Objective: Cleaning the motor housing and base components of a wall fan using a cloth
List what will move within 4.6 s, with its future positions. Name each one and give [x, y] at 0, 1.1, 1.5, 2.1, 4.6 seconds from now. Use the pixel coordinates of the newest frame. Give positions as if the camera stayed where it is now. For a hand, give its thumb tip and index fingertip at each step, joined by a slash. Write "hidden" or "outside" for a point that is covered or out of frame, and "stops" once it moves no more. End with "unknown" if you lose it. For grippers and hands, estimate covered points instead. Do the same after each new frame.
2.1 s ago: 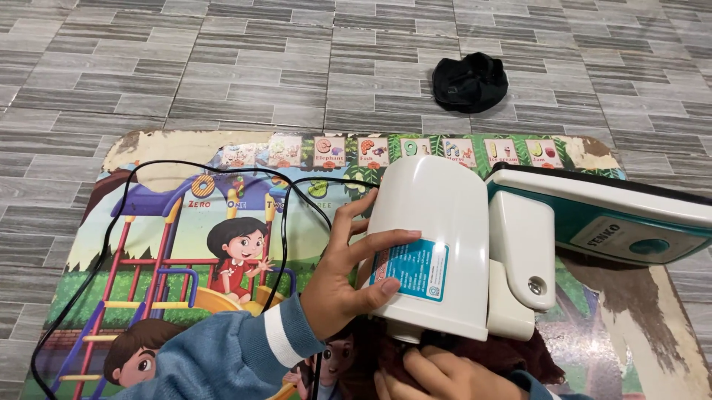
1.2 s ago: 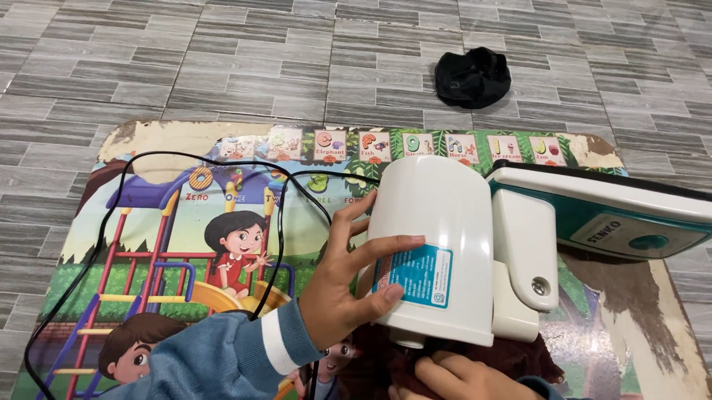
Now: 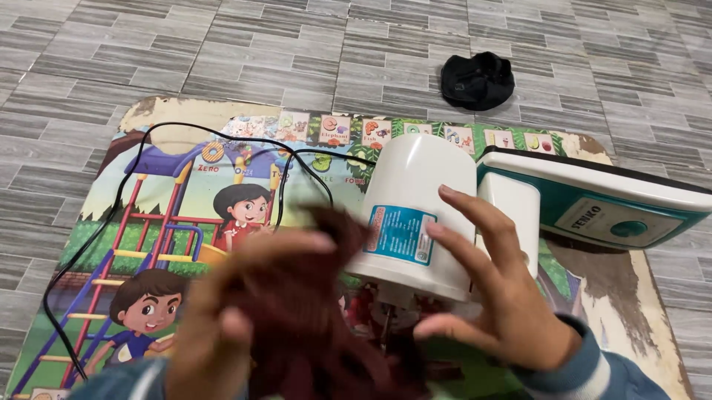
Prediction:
maroon cloth: [306, 317] [363, 246] [318, 269] [310, 272] [362, 248]
left hand: [232, 322]/[325, 247] [401, 298]/[392, 257] [377, 141]/[376, 124] [373, 192]/[370, 170] [400, 289]/[418, 279]
right hand: [409, 338]/[426, 225] [430, 316]/[456, 193] [430, 311]/[450, 202] [433, 315]/[452, 212] [485, 235]/[480, 212]

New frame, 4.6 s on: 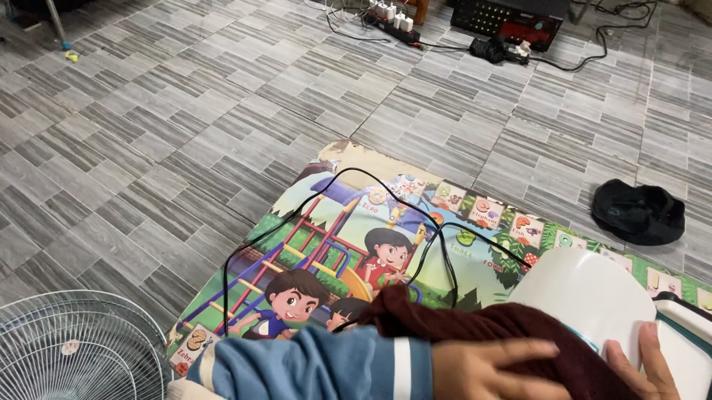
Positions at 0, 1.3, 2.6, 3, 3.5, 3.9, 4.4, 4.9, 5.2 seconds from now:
maroon cloth: [489, 328] [529, 333] [433, 308] [417, 305] [416, 312] [405, 310] [458, 335] [501, 342] [487, 337]
left hand: [521, 389]/[547, 389] outside outside/[478, 315] [435, 360]/[480, 304] [453, 359]/[482, 300] [445, 354]/[485, 307] outside outside outside
right hand: [612, 373]/[615, 345] outside/[619, 359] outside/[606, 355] outside/[599, 359] outside/[595, 371] outside/[586, 372] outside/[592, 377] outside [614, 399]/[615, 368]

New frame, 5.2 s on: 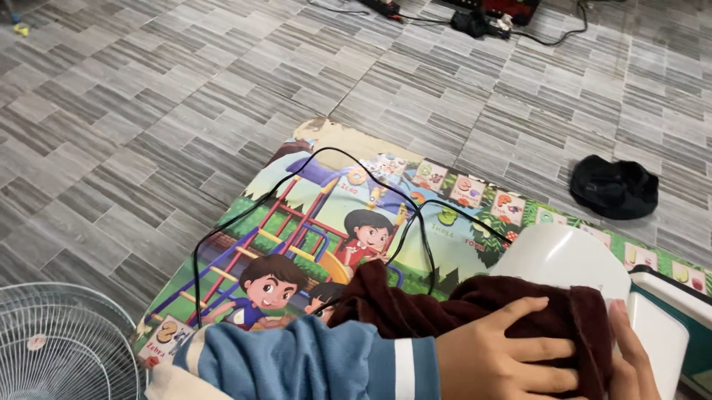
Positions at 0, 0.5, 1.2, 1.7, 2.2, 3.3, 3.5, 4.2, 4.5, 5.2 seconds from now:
maroon cloth: [473, 309] [480, 301] [479, 296] [491, 299] [453, 303] [405, 309] [409, 318] [425, 311] [430, 311] [417, 310]
left hand: [550, 392]/[568, 388] [501, 369]/[532, 358] [505, 370]/[547, 362] [520, 371]/[566, 371] [449, 347]/[511, 314] [461, 327]/[472, 307] [442, 324]/[472, 316] outside outside outside
right hand: [592, 360]/[593, 331] [578, 354]/[580, 334] [575, 350]/[579, 332] [582, 375]/[579, 332] [545, 378]/[575, 336] outside/[588, 328] outside/[592, 325] outside/[589, 321] outside/[592, 324] outside/[581, 330]

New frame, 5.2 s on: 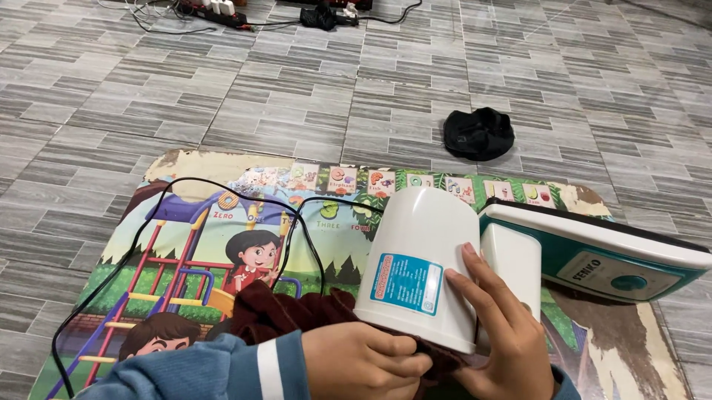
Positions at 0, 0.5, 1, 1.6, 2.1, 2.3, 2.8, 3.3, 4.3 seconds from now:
maroon cloth: [311, 313] [306, 325] [304, 316] [311, 306] [308, 307] [309, 306] [308, 309] [307, 308] [349, 273]
left hand: [396, 373]/[406, 373] [404, 375]/[410, 369] [403, 370]/[419, 374] [393, 349]/[412, 367] [409, 348]/[407, 355] [403, 352]/[410, 360] [371, 372]/[368, 371] [355, 276]/[355, 246] [419, 208]/[440, 180]
right hand: [455, 364]/[447, 276] [447, 359]/[447, 277] [459, 367]/[446, 282] [456, 374]/[446, 285] [444, 364]/[447, 282] [445, 361]/[446, 281] [439, 363]/[442, 282] [434, 358]/[445, 282] [437, 345]/[453, 290]

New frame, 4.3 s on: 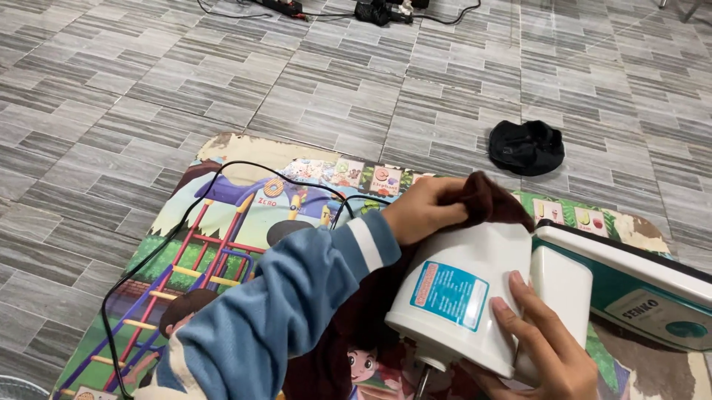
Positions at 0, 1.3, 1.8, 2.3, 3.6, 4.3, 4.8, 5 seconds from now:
maroon cloth: [384, 278] [421, 288] [422, 288] [422, 286] [406, 267] [403, 291] [374, 291] [371, 300]
left hand: [465, 220]/[490, 194] [433, 347]/[463, 323] [433, 349]/[464, 321] [430, 348]/[462, 321] [451, 264]/[472, 237] [443, 365]/[485, 320] [439, 230]/[454, 205] [431, 260]/[441, 253]
right hand: [468, 364]/[493, 310] [467, 372]/[493, 322] [468, 372]/[492, 316] [465, 371]/[491, 314] [497, 337]/[497, 309] [517, 330]/[521, 298] [470, 358]/[492, 308] [464, 365]/[489, 308]

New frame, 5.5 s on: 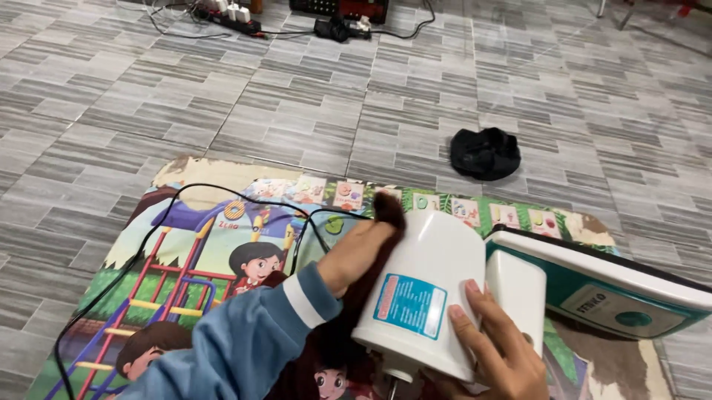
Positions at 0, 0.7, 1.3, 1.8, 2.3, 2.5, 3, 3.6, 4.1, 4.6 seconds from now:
maroon cloth: [350, 300] [339, 322] [363, 329] [389, 325] [385, 326] [366, 326] [399, 327] [396, 320] [351, 330] [314, 344]
left hand: [390, 231]/[398, 246] [357, 276]/[365, 283] [447, 387]/[462, 324] [440, 378]/[477, 361] [443, 387]/[473, 368] [396, 359]/[424, 336] [429, 368]/[461, 352] [445, 377]/[479, 365] [345, 351]/[394, 311] [309, 350]/[352, 297]
right hand: [431, 370]/[450, 314] [434, 371]/[453, 312] [462, 366]/[480, 318] [463, 373]/[478, 291] [468, 379]/[480, 298] [443, 383]/[490, 285] [454, 367]/[479, 317] [450, 351]/[474, 318] [441, 358]/[476, 324] [441, 367]/[476, 325]

